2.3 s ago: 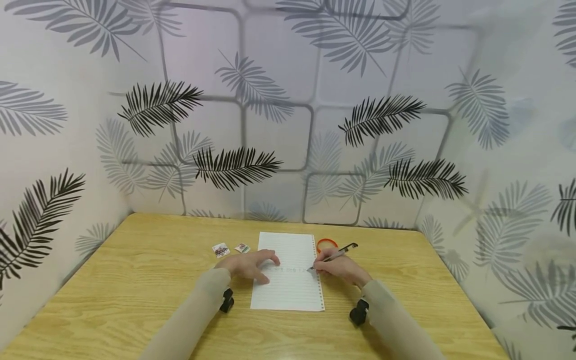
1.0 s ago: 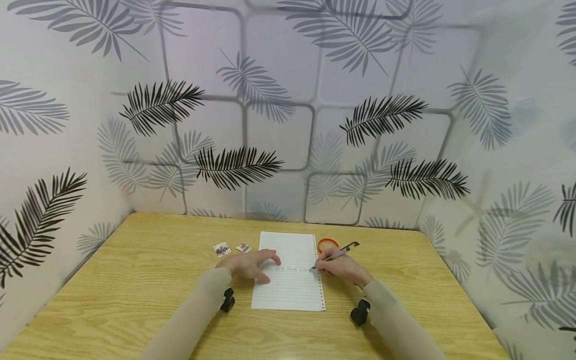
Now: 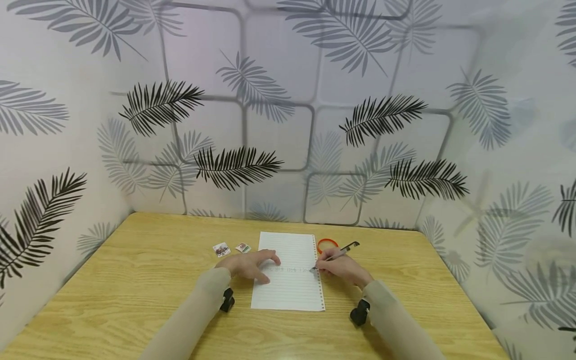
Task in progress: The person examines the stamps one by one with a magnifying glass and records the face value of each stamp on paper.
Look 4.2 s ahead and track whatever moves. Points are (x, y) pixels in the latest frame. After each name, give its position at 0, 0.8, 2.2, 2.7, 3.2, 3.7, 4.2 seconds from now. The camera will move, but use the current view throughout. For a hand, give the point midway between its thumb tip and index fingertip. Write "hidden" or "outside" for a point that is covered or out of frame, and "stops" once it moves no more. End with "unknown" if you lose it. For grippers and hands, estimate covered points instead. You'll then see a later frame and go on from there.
black pen: (335, 256) (336, 255) (336, 267) (343, 265) (358, 269) stops
right hand: (318, 260) (318, 259) (324, 241) (333, 242) (345, 248) (347, 251) (346, 253)

